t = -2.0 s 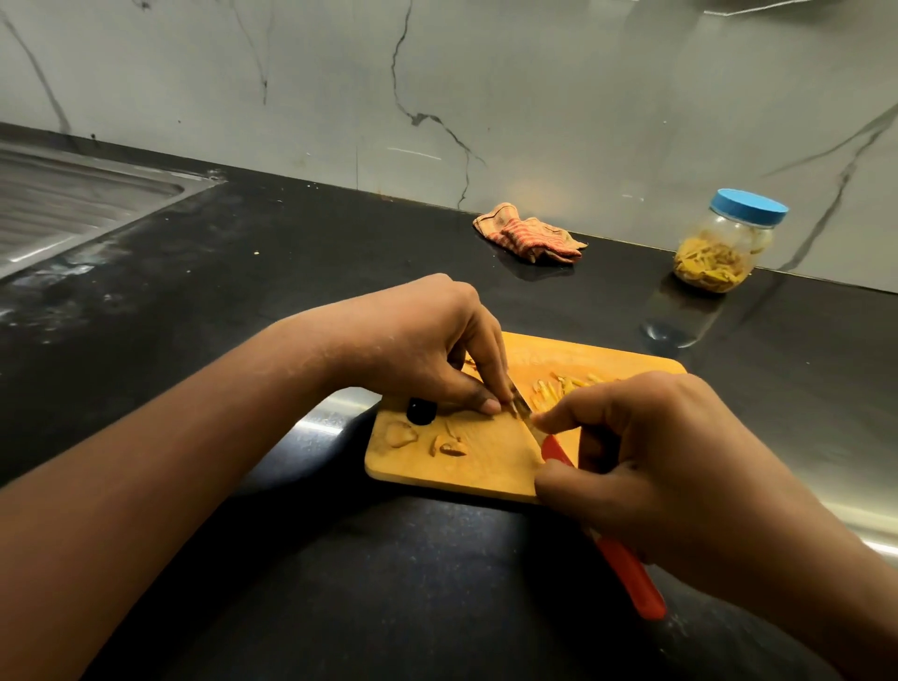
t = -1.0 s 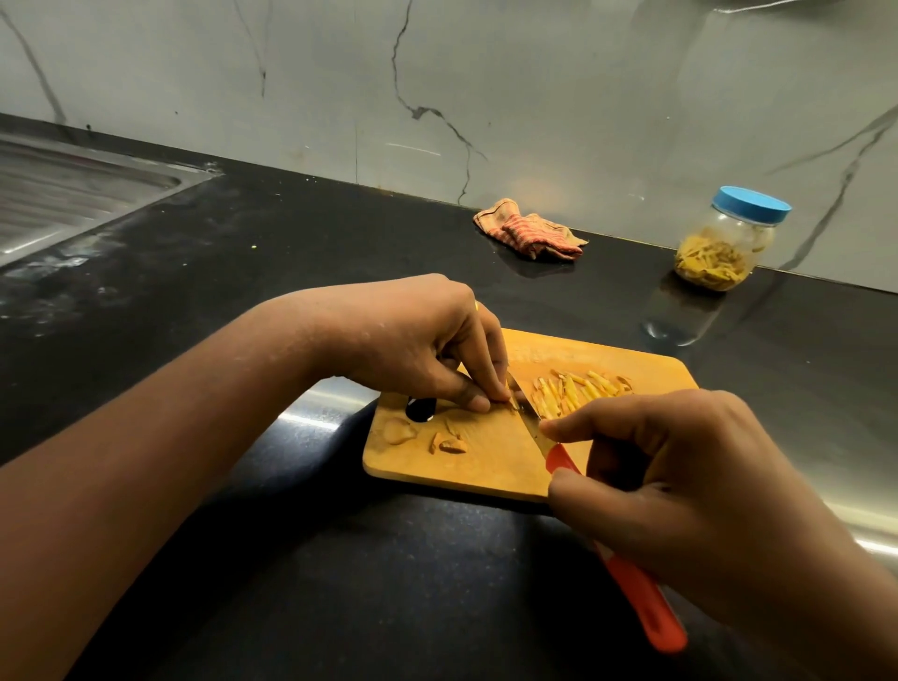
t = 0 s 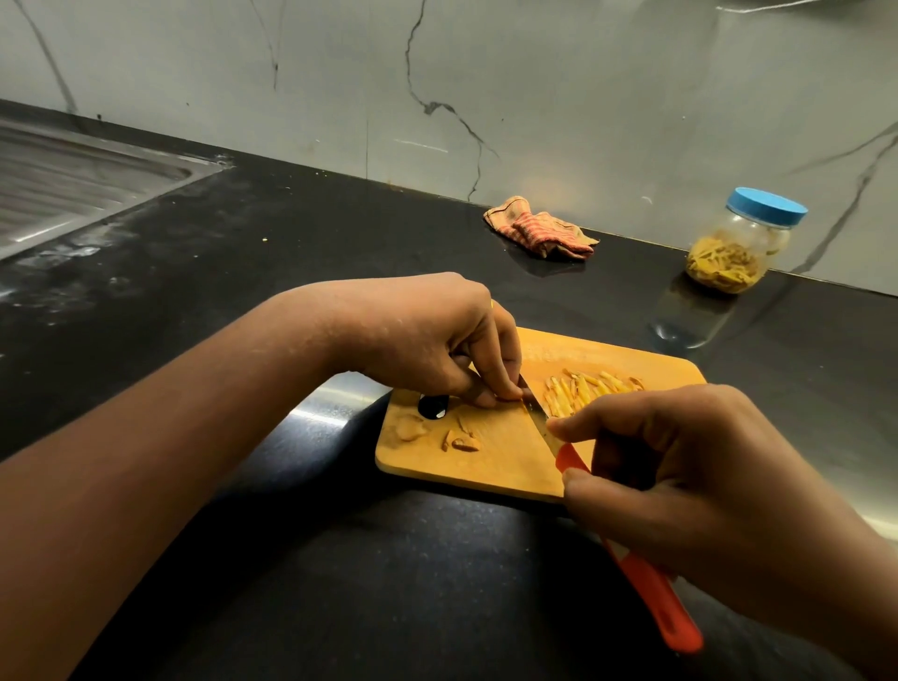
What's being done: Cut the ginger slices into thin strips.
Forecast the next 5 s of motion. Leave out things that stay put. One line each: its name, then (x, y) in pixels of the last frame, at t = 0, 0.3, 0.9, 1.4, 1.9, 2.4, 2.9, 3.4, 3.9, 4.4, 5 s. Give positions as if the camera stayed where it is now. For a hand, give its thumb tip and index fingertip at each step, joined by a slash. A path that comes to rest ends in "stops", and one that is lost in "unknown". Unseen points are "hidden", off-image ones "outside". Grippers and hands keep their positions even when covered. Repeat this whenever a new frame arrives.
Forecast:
red-handled knife: (574, 462) (563, 449) (595, 458) (570, 503) (575, 516) (590, 504) (620, 463) (612, 462) (597, 469) (584, 456) (595, 470)
ginger slice: (522, 400) (523, 398) (507, 394) (480, 411) hidden hidden hidden hidden hidden hidden hidden
ginger slice: hidden hidden hidden (477, 370) (478, 373) (476, 376) (499, 392) (525, 399) stops
left hand: (495, 399)/(525, 403) (495, 401)/(523, 403) (496, 378)/(517, 379) (489, 356)/(505, 350) (489, 364)/(497, 355) (490, 386)/(498, 371) (510, 404)/(510, 385) (527, 407)/(531, 391) (537, 407)/(538, 401) (536, 409)/(535, 401) (526, 403)/(533, 398)
right hand: (559, 497)/(524, 449) (550, 473)/(518, 424) (578, 498)/(553, 449) (551, 542)/(515, 489) (553, 556)/(518, 504) (568, 544)/(538, 487) (614, 500)/(581, 454) (603, 495)/(570, 446) (581, 511)/(554, 454) (569, 476)/(528, 423) (575, 502)/(542, 452)

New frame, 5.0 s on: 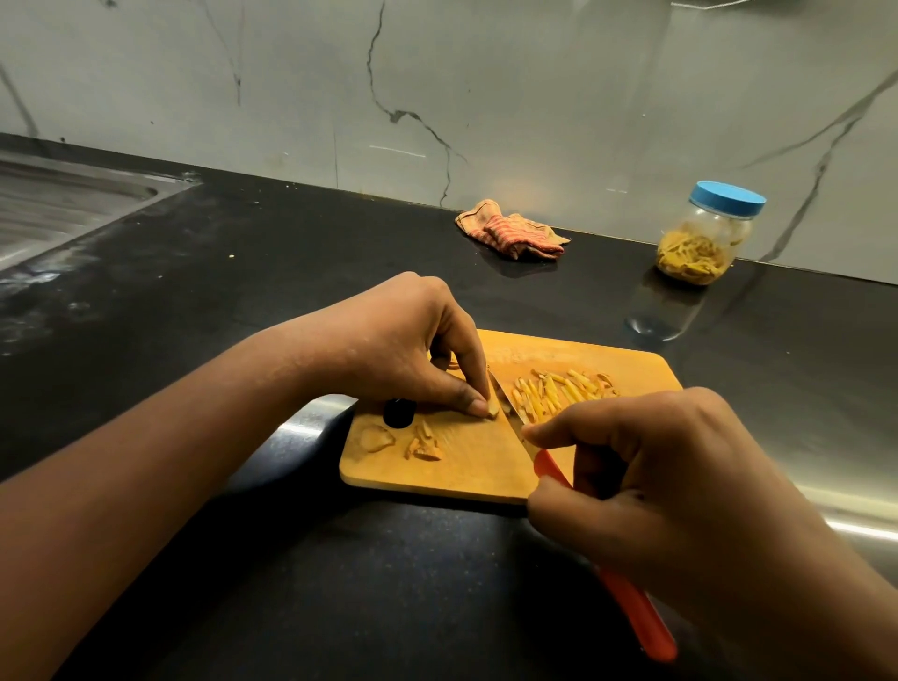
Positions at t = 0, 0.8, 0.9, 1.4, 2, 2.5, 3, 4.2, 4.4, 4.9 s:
red-handled knife: (551, 470) (537, 459) (548, 468) (544, 473) (523, 464) (554, 472) (536, 476) (549, 460) (540, 462) (529, 466)
left hand: (490, 406)/(497, 401) (484, 408)/(497, 398) (469, 409)/(496, 399) (455, 417)/(490, 410) stops
right hand: (529, 504)/(502, 455) (495, 464)/(475, 415) (511, 482)/(481, 426) (517, 507)/(493, 461) (490, 482)/(469, 443) (521, 505)/(515, 471) (510, 511)/(490, 473) (527, 495)/(507, 454) (519, 499)/(500, 456) (511, 500)/(487, 459)

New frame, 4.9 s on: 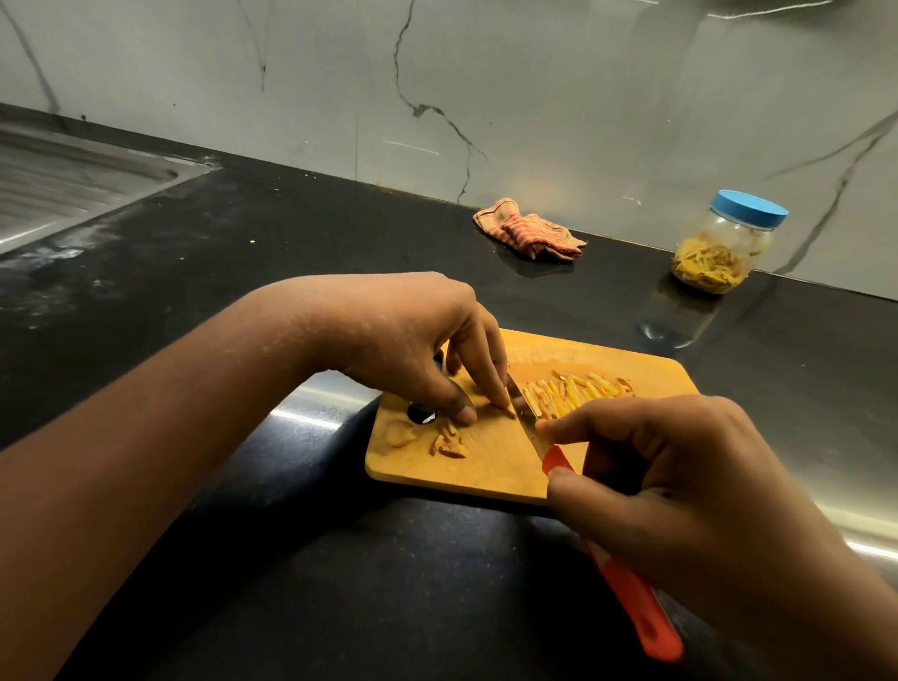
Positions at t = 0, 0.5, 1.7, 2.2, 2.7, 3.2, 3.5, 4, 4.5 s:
red-handled knife: (558, 463) (558, 467) (575, 459) (566, 473) (559, 479) (580, 468) (566, 476) (587, 463) (582, 467)
ginger slice: (511, 411) (509, 410) (505, 407) (493, 409) (490, 406) hidden hidden hidden hidden
left hand: (475, 418)/(514, 413) (477, 421)/(515, 414) (479, 408)/(514, 402) (483, 408)/(506, 407) (487, 397)/(492, 389) (485, 351)/(493, 332) (480, 362)/(500, 344) (499, 355)/(496, 343) (499, 359)/(503, 348)
right hand: (540, 496)/(514, 454) (540, 502)/(514, 459) (556, 492)/(537, 454) (549, 508)/(523, 466) (539, 519)/(512, 466) (559, 508)/(539, 461) (549, 515)/(525, 464) (571, 496)/(554, 452) (570, 500)/(546, 452)

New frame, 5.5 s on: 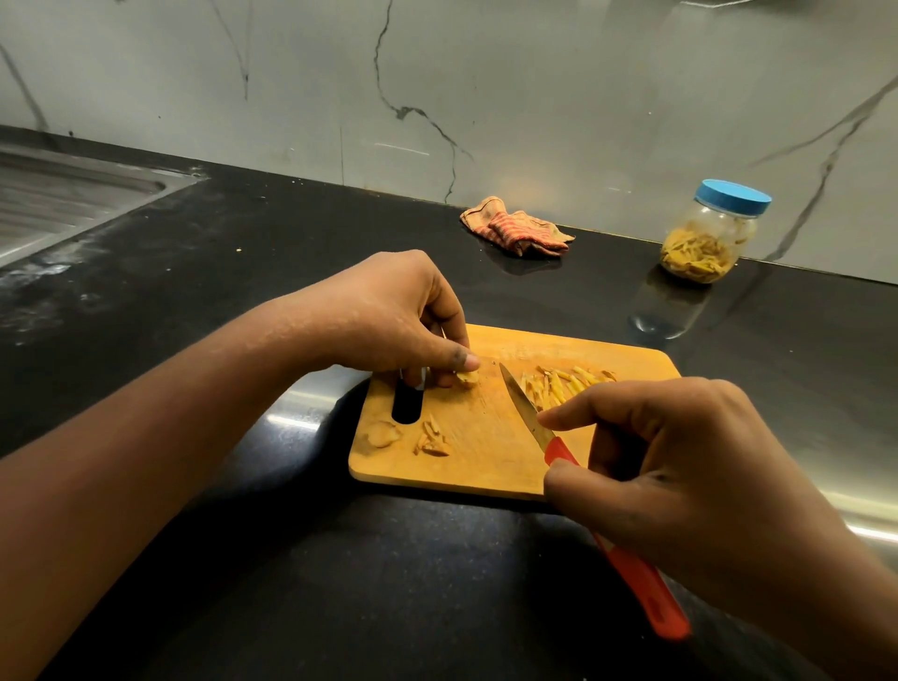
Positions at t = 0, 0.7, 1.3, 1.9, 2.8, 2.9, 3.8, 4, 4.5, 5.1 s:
red-handled knife: (561, 455) (563, 454) (560, 455) (563, 456) (568, 455) (569, 453) (560, 468) (557, 467) (538, 463) (560, 462)
ginger slice: (467, 375) (467, 381) (471, 379) (463, 352) (492, 404) stops
left hand: (482, 361)/(472, 362) (467, 395)/(493, 371) (488, 391)/(487, 375) (471, 367)/(475, 351) (503, 387)/(507, 375) (511, 394)/(523, 380) (488, 411)/(503, 403) (493, 409)/(505, 402) (480, 414)/(504, 411) (472, 418)/(503, 410)
right hand: (548, 485)/(527, 440) (548, 485)/(527, 440) (546, 489)/(525, 440) (549, 487)/(527, 438) (551, 487)/(530, 441) (551, 485)/(528, 442) (544, 510)/(517, 466) (540, 504)/(514, 466) (523, 490)/(493, 454) (544, 489)/(516, 454)

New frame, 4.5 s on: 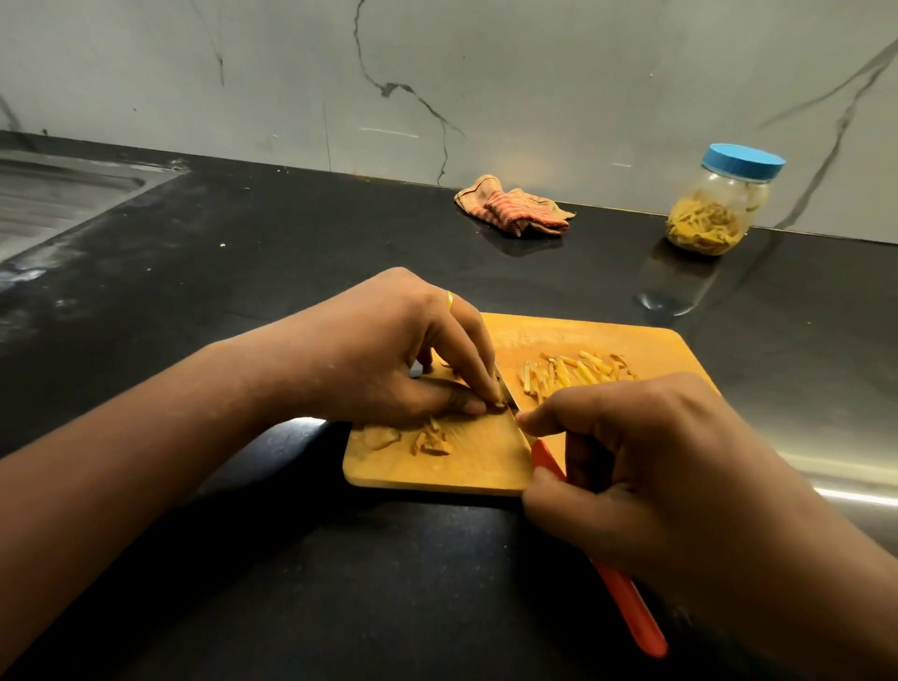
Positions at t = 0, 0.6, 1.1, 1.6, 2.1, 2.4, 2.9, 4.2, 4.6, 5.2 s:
red-handled knife: (546, 461) (570, 460) (557, 468) (544, 464) (554, 479) (576, 468) (563, 464) (571, 469) (555, 466) (553, 467)
right hand: (531, 492)/(497, 452) (554, 492)/(521, 451) (538, 503)/(502, 457) (504, 490)/(490, 457) (522, 503)/(486, 446) (556, 506)/(521, 463) (539, 503)/(516, 457) (551, 509)/(520, 464) (533, 507)/(509, 463) (529, 508)/(504, 461)

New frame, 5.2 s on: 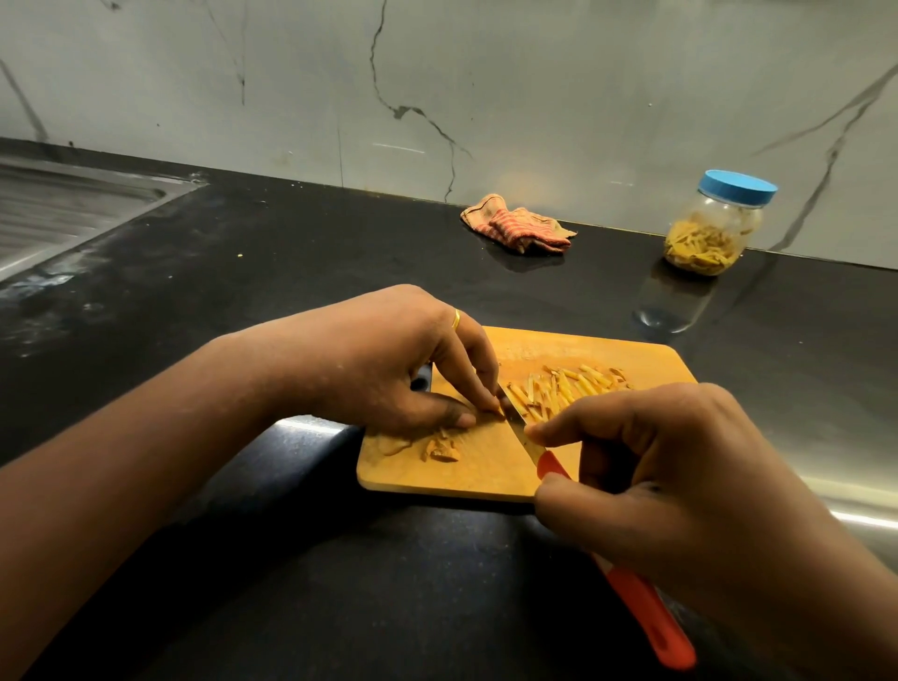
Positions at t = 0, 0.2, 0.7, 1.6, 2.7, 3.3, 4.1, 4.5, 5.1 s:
red-handled knife: (553, 469) (548, 466) (535, 447) (554, 464) (548, 471) (553, 468) (544, 469) (533, 448) (564, 459)
right hand: (530, 505)/(507, 464) (523, 503)/(498, 457) (516, 469)/(483, 422) (527, 499)/(514, 453) (534, 510)/(507, 468) (532, 508)/(509, 464) (522, 510)/(496, 462) (515, 468)/(484, 425) (547, 493)/(525, 452)

